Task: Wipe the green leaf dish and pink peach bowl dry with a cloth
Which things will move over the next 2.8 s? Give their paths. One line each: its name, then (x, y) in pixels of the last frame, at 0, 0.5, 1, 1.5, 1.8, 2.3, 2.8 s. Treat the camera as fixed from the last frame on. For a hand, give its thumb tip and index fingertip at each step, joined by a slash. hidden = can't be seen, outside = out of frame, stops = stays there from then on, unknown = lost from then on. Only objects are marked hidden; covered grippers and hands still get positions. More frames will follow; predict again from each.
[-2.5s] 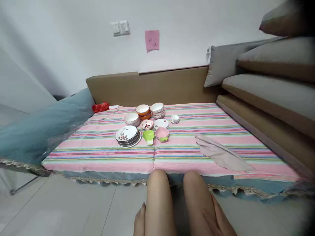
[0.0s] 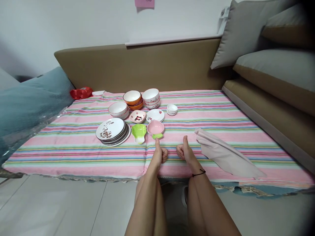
pale pink cloth: (224, 155) (224, 155) (224, 155) (227, 154) (231, 154) (226, 163) (207, 233)
left hand: (155, 138)/(163, 156) (155, 139)/(164, 157) (162, 140)/(167, 157) (164, 166)/(165, 173) (170, 192)/(170, 199) outside (191, 235)/(187, 232)
right hand: (185, 136)/(183, 154) (184, 137)/(183, 155) (185, 137)/(178, 153) (207, 157)/(207, 154) (219, 153)/(216, 154) (247, 185)/(240, 182) outside

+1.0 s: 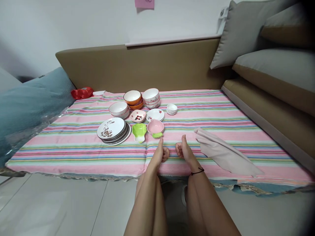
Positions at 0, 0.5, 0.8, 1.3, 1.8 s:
pale pink cloth: (223, 154) (226, 153) (230, 152) (224, 161) (205, 228)
left hand: (162, 138)/(167, 155) (163, 164)/(165, 171) (169, 188)/(169, 195) outside (189, 229)/(186, 227)
right hand: (184, 135)/(178, 151) (206, 155)/(206, 153) (217, 151)/(214, 152) (242, 180)/(237, 178) outside

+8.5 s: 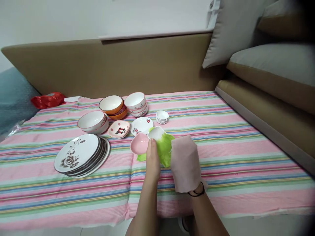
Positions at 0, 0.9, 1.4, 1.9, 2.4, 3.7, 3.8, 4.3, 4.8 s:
pale pink cloth: (186, 164) (186, 162) (187, 161) (170, 154) (171, 156) (175, 157) (174, 156) (178, 159) (181, 184)
green leaf dish: (163, 146) (155, 145) (161, 146) (159, 142) (165, 149) (166, 163) (165, 162) (168, 164) (174, 211)
left hand: (152, 139)/(155, 135) (144, 137)/(149, 140) (148, 137)/(155, 137) (152, 136)/(158, 139) (164, 138)/(166, 139) (167, 145)/(168, 149) (164, 142)/(164, 150) (171, 146)/(169, 149) (173, 175)/(172, 180)

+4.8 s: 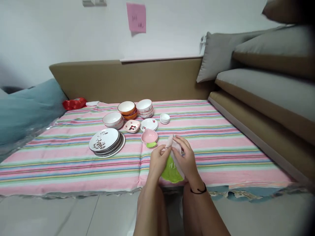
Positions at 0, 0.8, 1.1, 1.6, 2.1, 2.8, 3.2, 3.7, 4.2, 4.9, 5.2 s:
pale pink cloth: (176, 152) hidden hidden outside (187, 230) (178, 192) (181, 184) (168, 186) (157, 203) (158, 168) (159, 165)
green leaf dish: (172, 167) hidden hidden outside (179, 199) (167, 182) (170, 183) (160, 181) (157, 166) (152, 147) (153, 146)

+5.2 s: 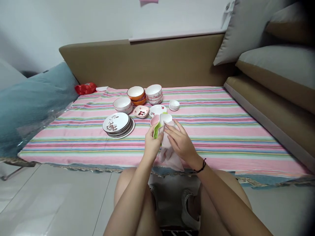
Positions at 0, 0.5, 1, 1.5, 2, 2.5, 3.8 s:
pale pink cloth: (167, 146) (170, 145) (171, 146) (171, 145) (171, 144) (179, 139) (182, 142)
green leaf dish: (162, 128) (165, 134) (166, 136) (164, 132) (167, 136) (173, 145) (173, 145)
left hand: (164, 133)/(161, 123) (166, 139)/(166, 129) (166, 138)/(167, 130) (162, 133)/(162, 126) (163, 138)/(166, 127) (175, 140)/(174, 132) (171, 138)/(174, 136)
right hand: (169, 137)/(162, 129) (179, 130)/(175, 124) (178, 133)/(174, 128) (177, 132)/(177, 126) (176, 133)/(175, 130) (182, 129)/(184, 122) (187, 129)/(182, 124)

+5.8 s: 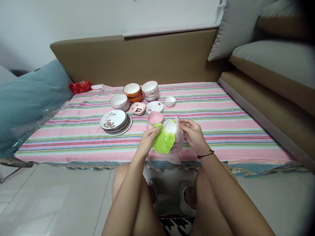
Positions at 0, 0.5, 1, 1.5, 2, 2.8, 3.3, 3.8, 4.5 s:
pale pink cloth: (178, 140) (176, 140) (177, 139) (177, 143) (170, 143) (170, 145) (170, 145) (172, 145) (171, 141)
green leaf dish: (165, 138) (166, 143) (165, 143) (164, 146) (160, 125) (162, 129) (159, 126) (164, 129) (167, 128)
left hand: (162, 129)/(161, 136) (165, 132)/(168, 136) (165, 132)/(167, 137) (165, 133)/(166, 132) (161, 128)/(157, 120) (161, 132)/(161, 125) (156, 129)/(155, 126) (159, 132)/(161, 121) (161, 134)/(166, 122)
right hand: (179, 124)/(180, 121) (172, 129)/(171, 125) (173, 131)/(170, 128) (173, 136)/(175, 136) (172, 131)/(171, 128) (172, 131)/(178, 138) (173, 129)/(176, 135) (173, 131)/(179, 137) (177, 129)/(181, 137)

